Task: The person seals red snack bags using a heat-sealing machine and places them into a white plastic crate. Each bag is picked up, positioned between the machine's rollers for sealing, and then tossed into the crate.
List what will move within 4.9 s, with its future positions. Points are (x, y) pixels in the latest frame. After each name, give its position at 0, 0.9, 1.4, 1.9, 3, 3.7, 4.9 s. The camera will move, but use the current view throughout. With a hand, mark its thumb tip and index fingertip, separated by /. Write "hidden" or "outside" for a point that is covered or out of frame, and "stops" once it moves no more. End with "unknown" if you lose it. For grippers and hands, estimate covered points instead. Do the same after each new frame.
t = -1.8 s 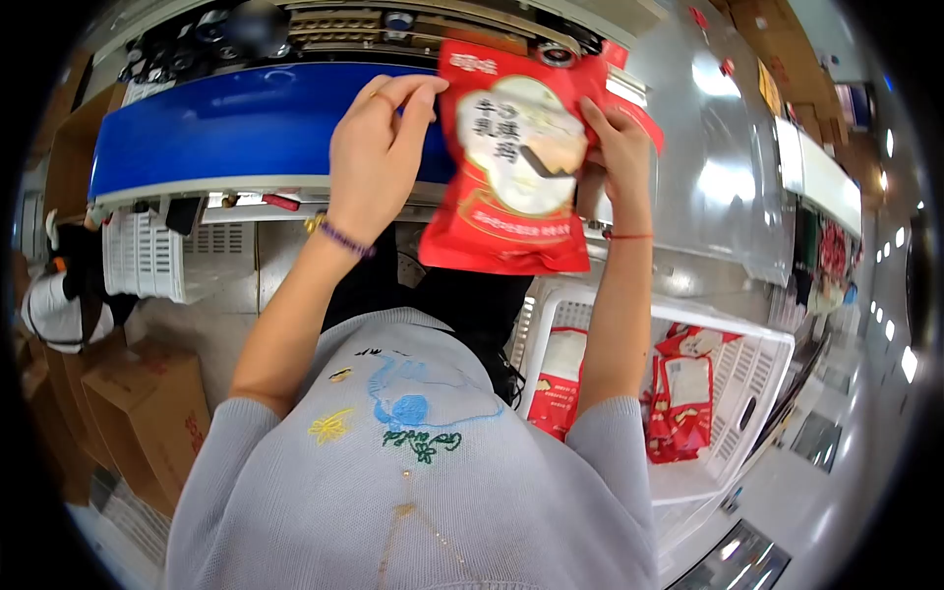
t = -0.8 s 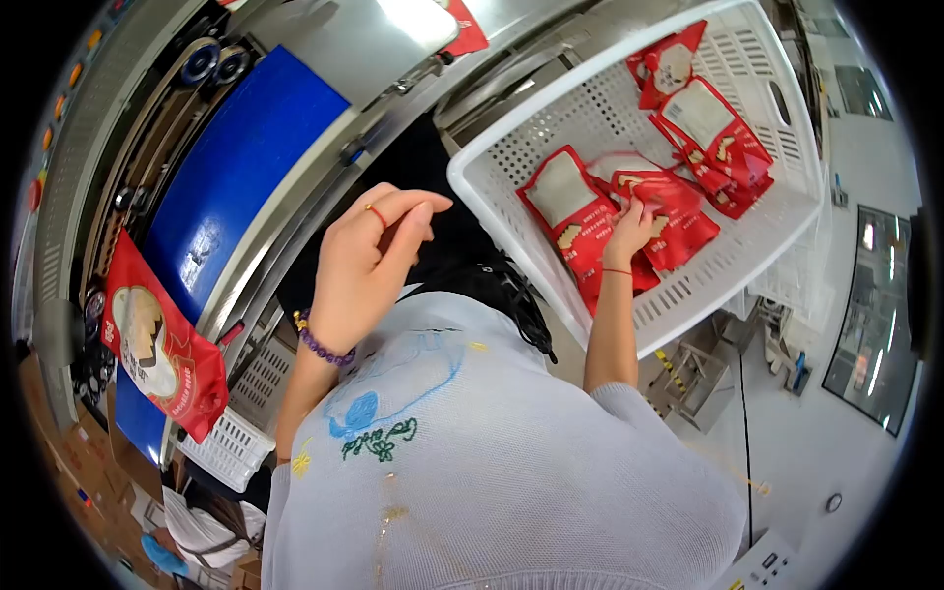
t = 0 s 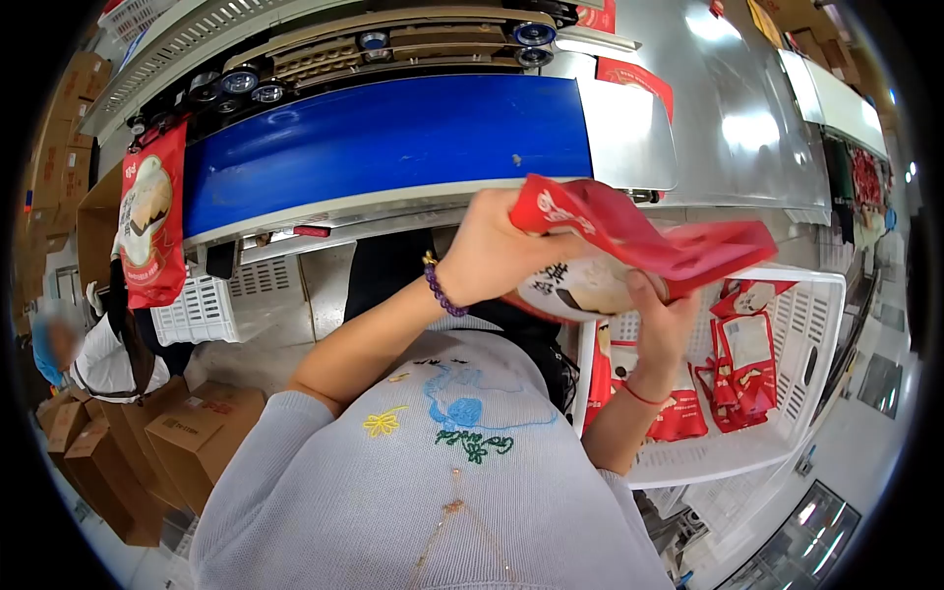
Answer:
red snack bag: (619, 254) (635, 152) (596, 150) (498, 149) (414, 196) (414, 196) hidden
red snack bag: (600, 369) hidden hidden hidden (603, 334) (609, 277) (622, 155)
left hand: (588, 245)/(587, 211) (580, 74)/(581, 91) (561, 69)/(562, 88) (425, 88)/(430, 74) (578, 319)/(599, 321) (563, 253)/(569, 235) (565, 64)/(566, 74)
right hand: (632, 272)/(668, 233) (693, 114)/(693, 100) (668, 102)/(671, 99) (592, 87)/(607, 82) (611, 358)/(618, 349) (610, 307)/(634, 241) (684, 106)/(691, 108)

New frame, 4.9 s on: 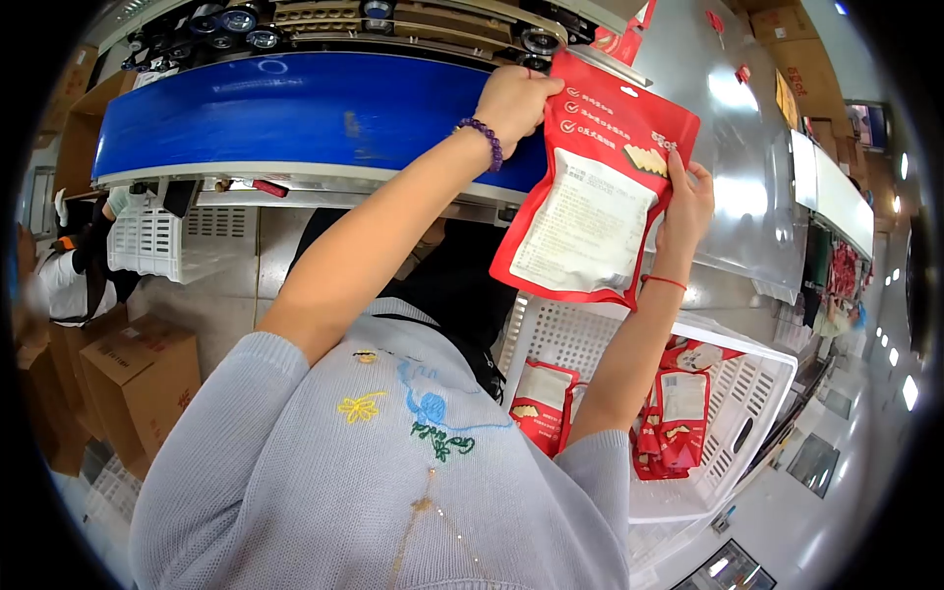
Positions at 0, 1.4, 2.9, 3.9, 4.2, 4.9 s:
red snack bag: (597, 184) (353, 151) (353, 151) hidden hidden hidden
red snack bag: hidden (616, 433) (682, 250) (592, 216) (630, 258) (630, 258)
red snack bag: (543, 401) (543, 401) (543, 401) (543, 401) (543, 401) (592, 384)
left hand: (564, 77)/(561, 88) (542, 269)/(543, 285) (651, 195)/(631, 199) (535, 151)/(543, 150) (625, 276)/(625, 279) (609, 312)/(615, 315)
right hand: (676, 151)/(683, 155) (599, 427)/(595, 430) (699, 243)/(687, 239) (634, 151)/(624, 155) (673, 284)/(650, 285) (599, 388)/(592, 390)

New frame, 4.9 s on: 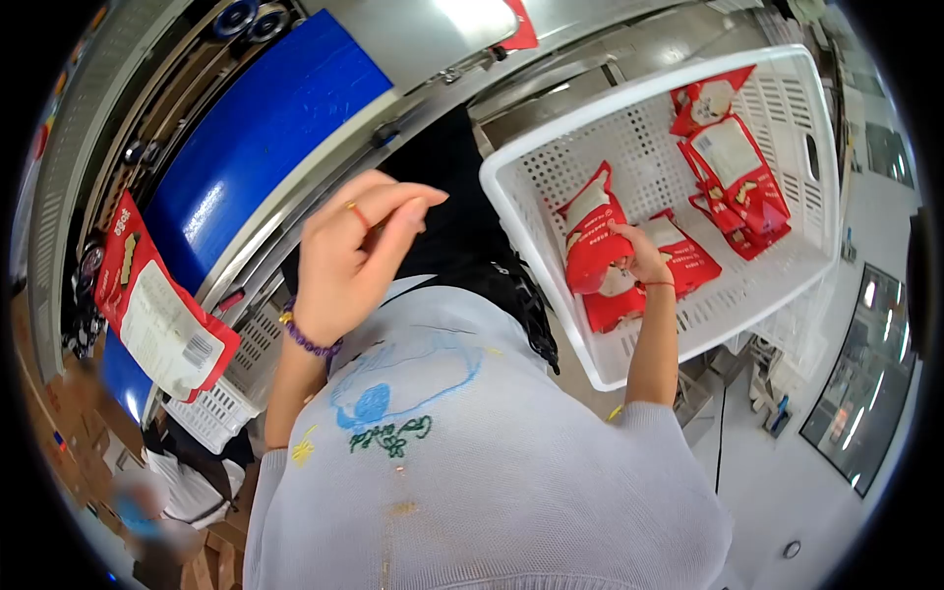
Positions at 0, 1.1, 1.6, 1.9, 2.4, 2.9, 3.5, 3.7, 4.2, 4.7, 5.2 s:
red snack bag: (596, 232) (264, 220) (318, 70) (297, 63) (209, 173) (193, 263) (193, 263) (193, 263) (193, 263) (193, 263) hidden
red snack bag: (681, 254) (681, 254) (681, 254) (681, 254) (681, 254) (681, 254) (662, 230) (672, 250) (314, 243) (307, 92) (312, 66)
left hand: (415, 204)/(433, 195) (309, 153)/(313, 126) (287, 21)/(302, 33) (252, 27)/(261, 34) (164, 234)/(191, 234) (379, 228)/(393, 244) (419, 245)/(423, 232) (486, 298)/(472, 161) (292, 226)/(288, 176) (269, 56)/(280, 69) (236, 39)/(251, 47)
right hand: (615, 224)/(609, 233) (449, 140)/(450, 85) outside outside outside (639, 227)/(628, 224) (697, 241)/(700, 230) (740, 279)/(750, 236) (494, 175)/(516, 89) outside outside

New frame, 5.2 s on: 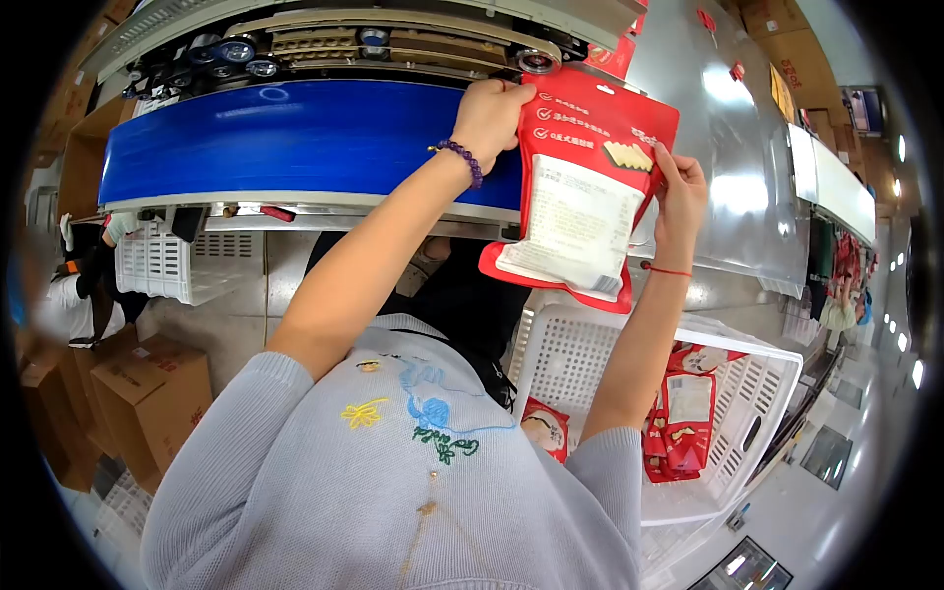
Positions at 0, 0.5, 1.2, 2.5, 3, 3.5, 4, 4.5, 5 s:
red snack bag: (583, 189) (468, 171) (465, 226) (465, 226) (465, 226) hidden hidden hidden hidden
red snack bag: (686, 417) (686, 417) (686, 417) (586, 279) (608, 203) (543, 179) (499, 190) stops
red snack bag: hidden hidden hidden (672, 426) (672, 426) (672, 426) (672, 426) (682, 415) (691, 395)
left hand: (533, 81)/(532, 99) (388, 116)/(407, 112) (542, 360)/(542, 372) (538, 264)/(550, 229) (584, 111)/(575, 123) (473, 68)/(464, 82) (532, 386)/(536, 401) (585, 381)/(583, 395) (585, 353)/(589, 359)
right hand: (660, 145)/(668, 156) (565, 104)/(569, 114) (674, 434)/(669, 431) (618, 303)/(641, 276) (688, 194)/(685, 197) (630, 127)/(641, 150) (675, 182)/(674, 201) (709, 343)/(719, 359) (726, 433)/(734, 427)

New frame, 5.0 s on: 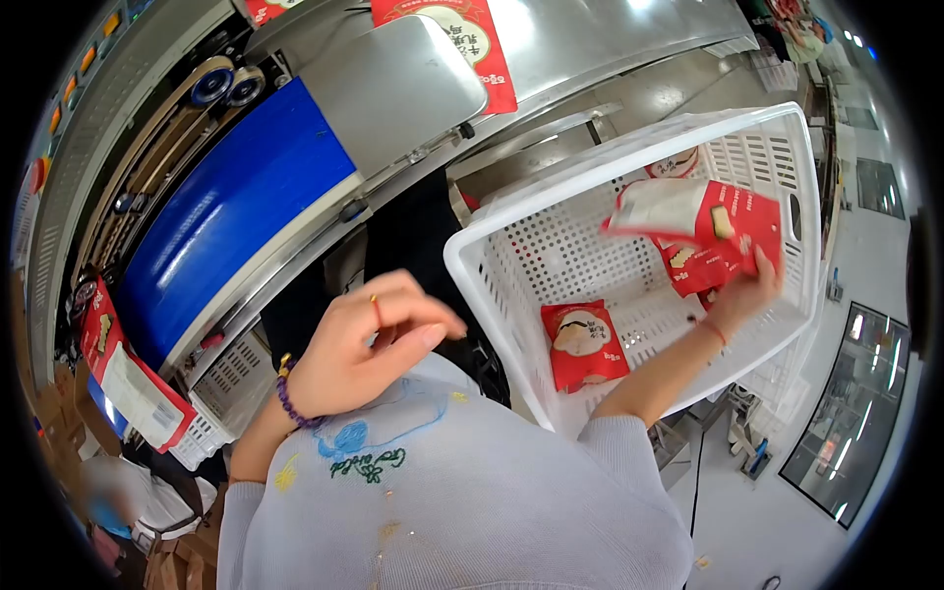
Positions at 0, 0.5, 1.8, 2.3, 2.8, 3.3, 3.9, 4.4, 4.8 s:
red snack bag: (696, 218) (449, 327) (223, 213) (273, 202) (166, 344) stops
red snack bag: (671, 164) (671, 164) (671, 164) (671, 164) (671, 164) (671, 164) (613, 195) (634, 250) (284, 444)
red snack bag: hidden hidden (555, 294) (555, 294) (587, 270) (606, 255) (591, 263) stops
left hand: (436, 328)/(453, 326) (357, 361)/(353, 320) (245, 93)/(269, 107) (189, 154)/(203, 159) (340, 452)/(352, 451) (456, 387)/(463, 398) (446, 366)/(454, 378) (458, 346)/(454, 265) (355, 372)/(332, 338)
right hand: (762, 248)/(768, 233) (473, 402)/(507, 297) (426, 22)/outside (386, 20)/(410, 14) (258, 104)/(283, 91) (599, 240)/(599, 247) (579, 208)/(561, 210) (697, 291)/(689, 300) (639, 434)/(569, 437)

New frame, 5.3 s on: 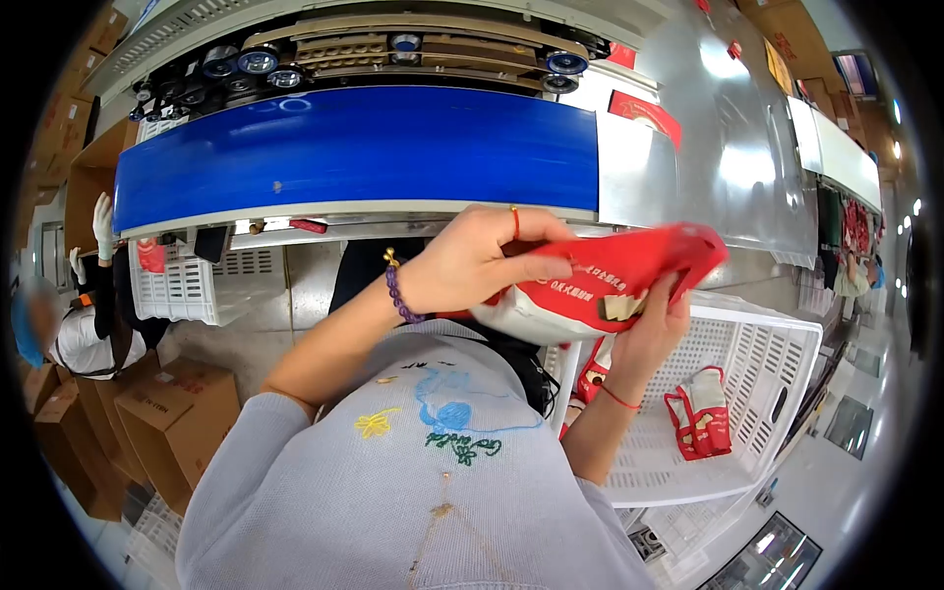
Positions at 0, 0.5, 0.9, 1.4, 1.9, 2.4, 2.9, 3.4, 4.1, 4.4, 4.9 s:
red snack bag: (602, 283) (645, 198) (584, 175) (514, 199) (514, 199) (514, 199) (514, 199) (514, 199) hidden hidden hidden
red snack bag: (594, 372) (594, 372) (594, 372) (604, 366) (614, 360) (590, 336) (658, 364) (630, 323) (594, 260) (585, 234) (601, 228)
left hand: (555, 272)/(561, 258) (605, 113)/(603, 129) (519, 75)/(512, 90) (547, 292)/(565, 299) (630, 370)/(635, 380) (608, 356)/(612, 364) (617, 372)/(670, 330) (596, 328)/(615, 292) (528, 223)/(545, 213) (549, 231)/(548, 180) (570, 168)/(564, 167)
right hand: (648, 267)/(654, 255) (708, 165)/(710, 170) (647, 108)/(670, 141) (619, 135)/(643, 166) (606, 396)/(602, 396) (579, 358)/(570, 367) (676, 361)/(667, 362) (647, 368)/(700, 286) (666, 295)/(691, 265) (653, 270)/(646, 261) (645, 262)/(663, 245)

